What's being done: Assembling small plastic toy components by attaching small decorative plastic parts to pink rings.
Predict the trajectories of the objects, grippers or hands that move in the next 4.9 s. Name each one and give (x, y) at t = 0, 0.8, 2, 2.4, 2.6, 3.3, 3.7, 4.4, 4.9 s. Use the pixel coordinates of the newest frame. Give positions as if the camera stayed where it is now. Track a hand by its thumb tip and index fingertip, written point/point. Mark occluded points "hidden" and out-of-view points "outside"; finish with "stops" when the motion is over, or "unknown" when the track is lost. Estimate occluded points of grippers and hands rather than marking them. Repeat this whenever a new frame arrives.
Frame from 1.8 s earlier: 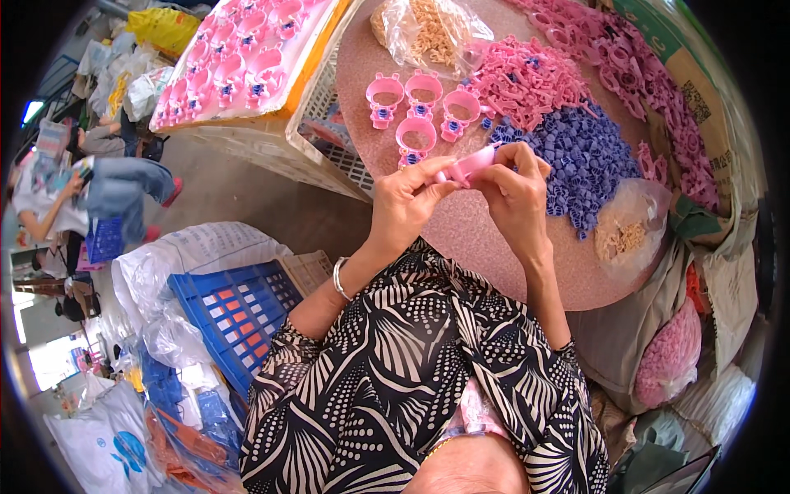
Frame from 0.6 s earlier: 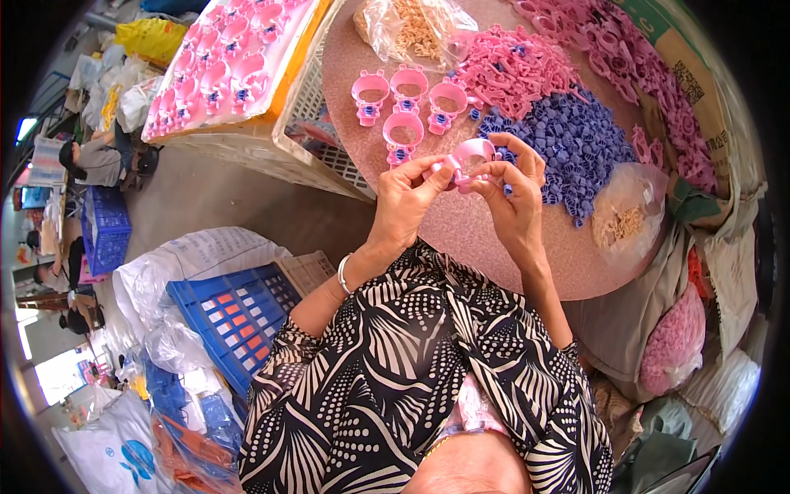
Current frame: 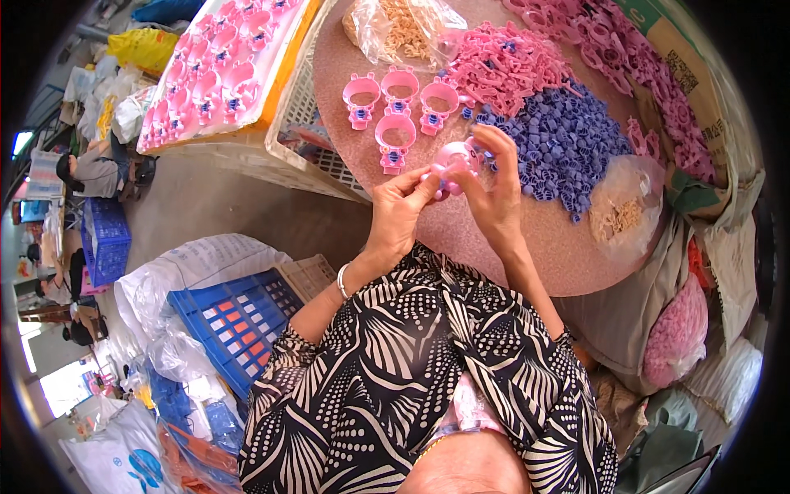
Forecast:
pink bear-shaped toy ring: (452, 165) (233, 64) hidden hidden hidden hidden hidden hidden hidden
pink bear-shaped toy ring: (437, 106) (437, 106) (437, 106) (437, 106) (437, 106) (440, 145) (440, 154) hidden hidden
left hand: (435, 177)/(443, 168) (239, 79)/(237, 73) outside (354, 20)/outside (437, 147)/(426, 103) (425, 179)/(429, 148) (432, 188)/(430, 156) (633, 171)/(626, 163) (623, 165)/(635, 159)
right hand: (454, 171)/(474, 134) (561, 156)/(584, 112) (594, 194)/(595, 179) (558, 189)/(557, 178) (524, 173)/(523, 164) (618, 237)/(621, 227) (666, 230)/(670, 225) (668, 234)/(661, 216) (652, 239)/(641, 240)

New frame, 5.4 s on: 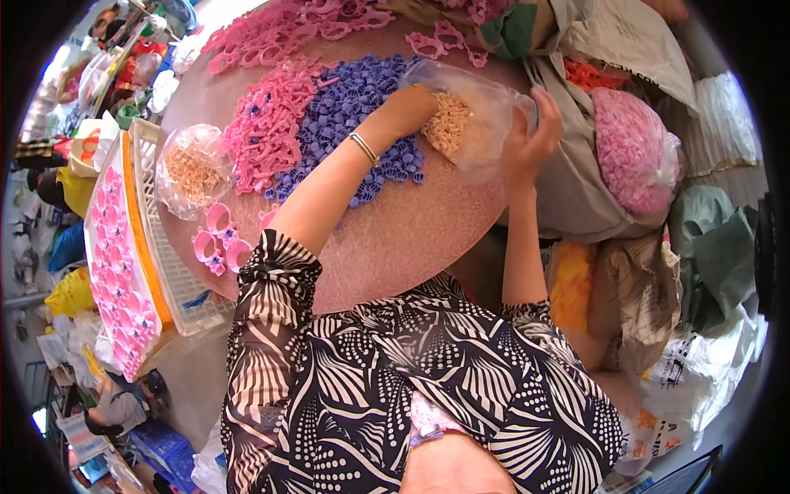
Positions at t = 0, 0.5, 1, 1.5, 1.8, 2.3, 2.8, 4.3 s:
left hand: (421, 110)/(423, 112) (362, 230)/(368, 217) (321, 248)/(281, 247) (308, 253)/(278, 250) (312, 254)/(285, 253) (313, 260)/(290, 257) (316, 260)/(290, 257) (319, 260)/(296, 265)
right hand: (515, 106)/(525, 99) (455, 141)/(457, 136) (345, 186)/(334, 180) (315, 231)/(306, 225) (309, 235)/(303, 225) (313, 241)/(292, 219) (315, 238)/(307, 237) (314, 234)/(315, 205)

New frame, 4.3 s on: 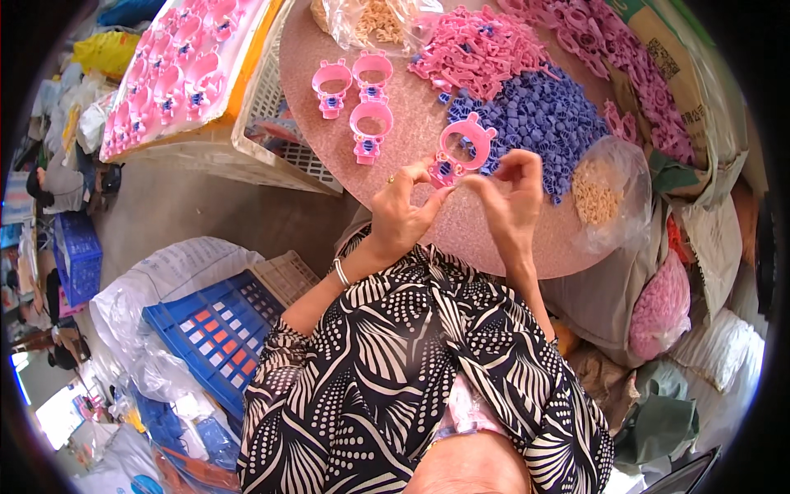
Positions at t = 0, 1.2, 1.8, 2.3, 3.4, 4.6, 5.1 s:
pink bear-shaped toy ring: (460, 148) (424, 121) (417, 109) (436, 111) (451, 116) (416, 107) (409, 103)
small pink plastic limb piece: hidden hidden (470, 90) (468, 145) (458, 149) hidden hidden
left hand: (447, 189)/(430, 176) (389, 134)/(403, 136) (387, 121)/(397, 123) (400, 122)/(414, 126) (427, 149)/(433, 122) (382, 128)/(394, 125) (381, 119)/(393, 116)
right hand: (473, 167)/(499, 148) (486, 92)/(483, 92) (476, 98)/(472, 88) (469, 151)/(474, 146) (464, 152)/(460, 144) (466, 84)/(469, 72) (464, 69)/(461, 67)

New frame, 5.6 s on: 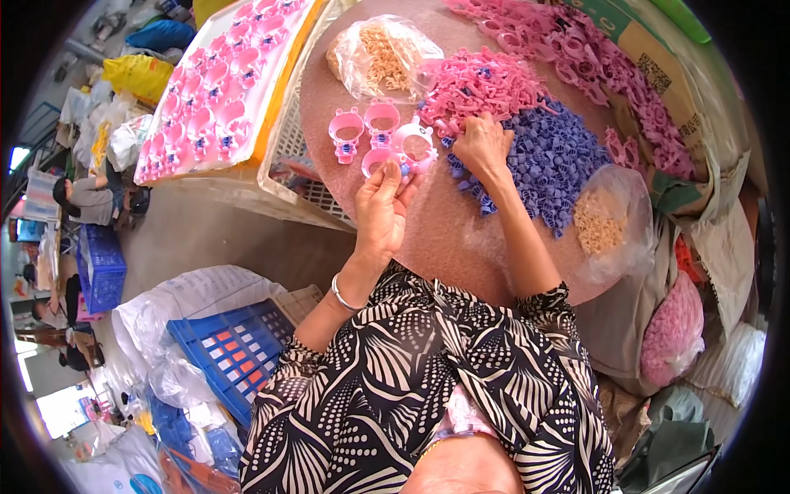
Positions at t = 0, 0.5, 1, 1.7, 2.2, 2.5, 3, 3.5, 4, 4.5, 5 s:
pink bear-shaped toy ring: (415, 148) (426, 152) (440, 171) (448, 180) (450, 185) (448, 194) (457, 184) (341, 89) (218, 12) (221, 27) hidden
small pink plastic limb piece: (450, 143) (430, 175) (447, 185) hidden hidden hidden hidden hidden hidden hidden hidden
left hand: (390, 162)/(402, 160) (398, 165)/(414, 166) (413, 176)/(431, 177) (426, 184)/(444, 181) (437, 189)/(442, 185) (436, 198)/(441, 191) (443, 195)/(452, 193) (315, 93)/(331, 86) (224, 2)/(222, 18) (225, 21)/(212, 32) outside
right hand: (457, 130)/(468, 129) (457, 167)/(445, 161) (460, 173)/(454, 167) (468, 190)/(458, 187) (472, 188)/(462, 185) (466, 193)/(461, 184) (454, 200)/(451, 159) (514, 190)/(545, 130) (545, 195)/(569, 164) (552, 202)/(567, 180) (551, 203)/(555, 184)

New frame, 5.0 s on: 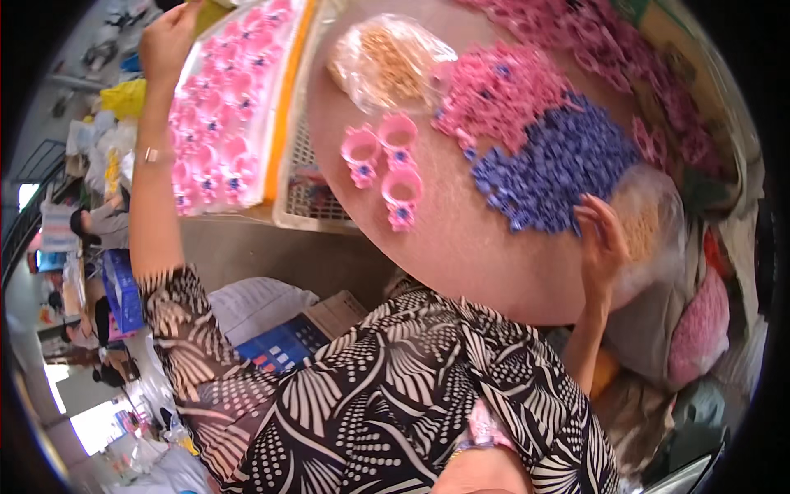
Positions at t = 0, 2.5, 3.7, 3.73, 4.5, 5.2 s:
pink bear-shaped toy ring: (401, 196) (446, 216) (446, 220) (447, 219) (458, 227) (427, 196)
left hand: (208, 4)/(206, 13) (455, 241)/(439, 205) (451, 240)/(429, 210) (451, 240)/(430, 209) (459, 252)/(434, 224) (406, 209)/(413, 204)
right hand: (586, 221)/(591, 201) (526, 243)/(519, 227) (469, 240)/(464, 228) (468, 239)/(463, 228) (482, 211)/(478, 199) (540, 193)/(538, 177)

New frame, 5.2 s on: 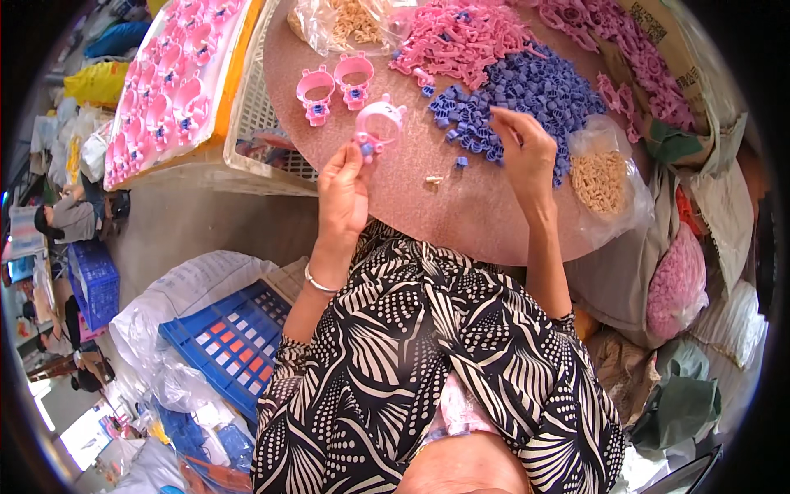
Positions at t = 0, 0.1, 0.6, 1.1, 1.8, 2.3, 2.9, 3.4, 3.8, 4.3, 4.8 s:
pink bear-shaped toy ring: (377, 128) (372, 131) (374, 126) (367, 116) (368, 109) (378, 114) (396, 117) (404, 120) (407, 121) (377, 127) (379, 122)
small pink plastic limb piece: hidden hidden (423, 80) (426, 99) (420, 82) (429, 123) (428, 151) (422, 146) (421, 146) (393, 150) (409, 185)
left hand: (355, 147)/(362, 142) (349, 149)/(357, 145) (355, 149)/(357, 139) (350, 137)/(355, 129) (346, 134)/(353, 128) (358, 132)/(365, 130) (369, 138)/(379, 132) (376, 140)/(390, 126) (381, 145)/(390, 126) (354, 150)/(362, 144) (360, 141)/(367, 140)
right hand: (497, 123)/(494, 107) (493, 130)/(491, 117) (424, 80)/(435, 80) (434, 95)/(434, 86) (435, 90)/(425, 90) (447, 120)/(444, 116) (432, 157)/(439, 137) (426, 149)/(442, 137) (421, 144)/(446, 134) (438, 102)/(450, 93) (424, 96)/(422, 92)

